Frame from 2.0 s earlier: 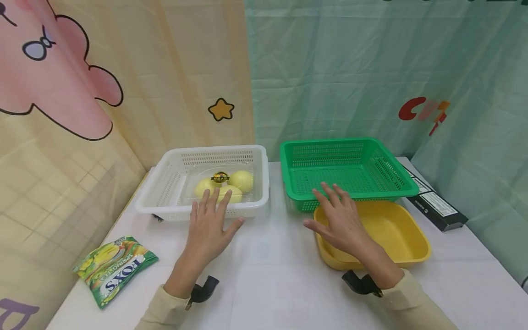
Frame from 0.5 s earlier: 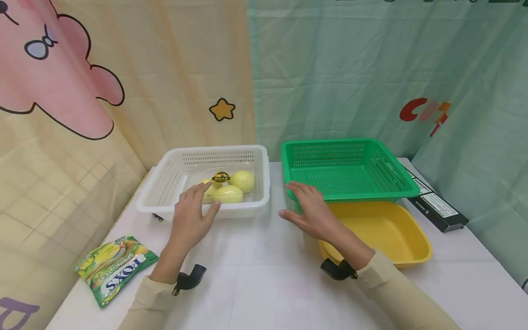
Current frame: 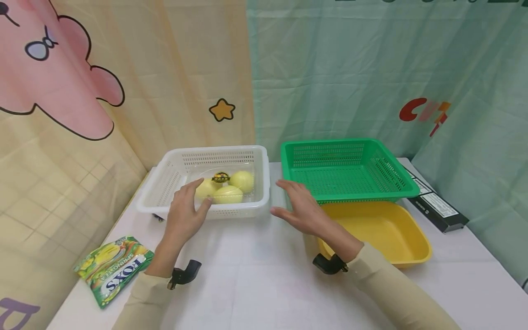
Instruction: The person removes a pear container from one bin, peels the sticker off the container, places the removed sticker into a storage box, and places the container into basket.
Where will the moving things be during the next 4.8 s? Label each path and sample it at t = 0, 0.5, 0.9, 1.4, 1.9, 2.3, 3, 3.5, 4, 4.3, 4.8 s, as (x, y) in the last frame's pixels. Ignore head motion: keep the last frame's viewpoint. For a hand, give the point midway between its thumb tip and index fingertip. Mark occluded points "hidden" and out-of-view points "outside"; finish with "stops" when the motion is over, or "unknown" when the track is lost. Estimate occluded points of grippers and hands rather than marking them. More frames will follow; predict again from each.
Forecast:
left hand: (203, 189) (196, 184) (192, 181) (187, 177) (186, 175) (186, 173) (189, 174) (191, 175) (192, 176) stops
right hand: (272, 197) (265, 194) (261, 192) (258, 189) stops

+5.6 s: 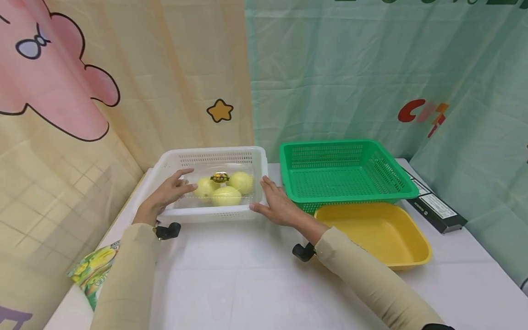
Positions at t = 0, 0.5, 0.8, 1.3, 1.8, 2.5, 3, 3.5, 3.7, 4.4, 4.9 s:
clear plastic container of pears: (221, 186) (221, 184) (222, 181) (223, 180) (221, 180) (204, 172) (198, 170) (197, 187) (198, 201) (205, 250) (215, 260)
black and yellow sticker: (219, 178) (221, 174) (223, 172) (224, 171) (223, 172) (203, 162) (195, 158) (193, 175) (193, 188) (203, 236) (212, 247)
left hand: (191, 177) (190, 172) (190, 167) (192, 165) (189, 164) (163, 158) (149, 156) (140, 178) (136, 191) (144, 242) (159, 253)

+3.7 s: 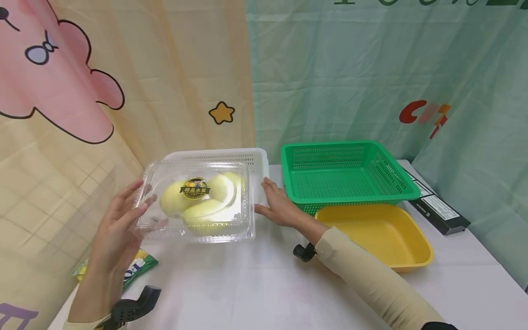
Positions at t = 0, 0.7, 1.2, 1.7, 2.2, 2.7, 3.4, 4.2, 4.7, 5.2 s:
clear plastic container of pears: (199, 202) (206, 250) (216, 260) (227, 260) (236, 258) (243, 258) stops
black and yellow sticker: (195, 189) (204, 236) (213, 247) (225, 247) (234, 246) (241, 246) stops
left hand: (139, 192) (147, 241) (162, 252) (178, 251) (191, 251) (200, 253) (206, 251) stops

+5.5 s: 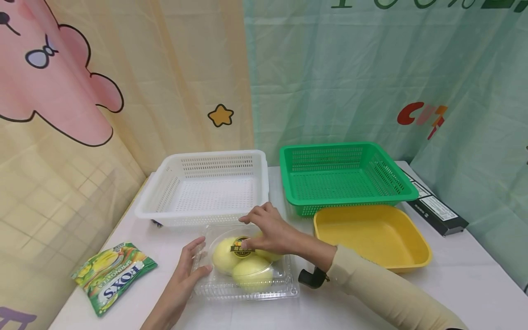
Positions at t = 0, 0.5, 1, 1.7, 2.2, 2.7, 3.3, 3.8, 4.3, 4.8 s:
black and yellow sticker: (242, 247) (242, 246) (242, 247) (242, 248) (242, 247) (242, 247) (243, 245) (255, 234) (279, 224) (301, 221)
right hand: (238, 235) (238, 245) (238, 248) (239, 250) (239, 250) (239, 249) (240, 246) (252, 235) (277, 226) (300, 222)

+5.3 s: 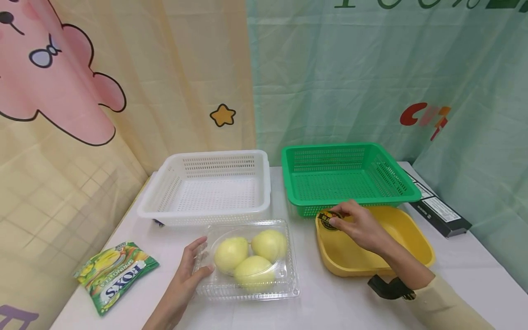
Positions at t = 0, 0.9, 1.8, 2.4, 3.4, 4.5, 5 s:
black and yellow sticker: (329, 220) (360, 226) (366, 238) stops
right hand: (328, 221) (359, 227) (365, 239) (364, 241) (365, 236) (385, 210) (399, 193)

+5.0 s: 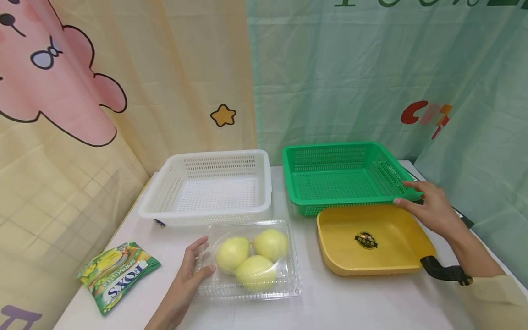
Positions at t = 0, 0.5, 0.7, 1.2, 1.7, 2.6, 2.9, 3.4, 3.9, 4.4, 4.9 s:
clear plastic container of pears: (249, 259) (249, 259) (249, 259) (249, 259) (249, 259) (251, 262) (252, 263) (253, 265) (258, 251) (268, 222) (283, 202)
right hand: (400, 192) (404, 184) stops

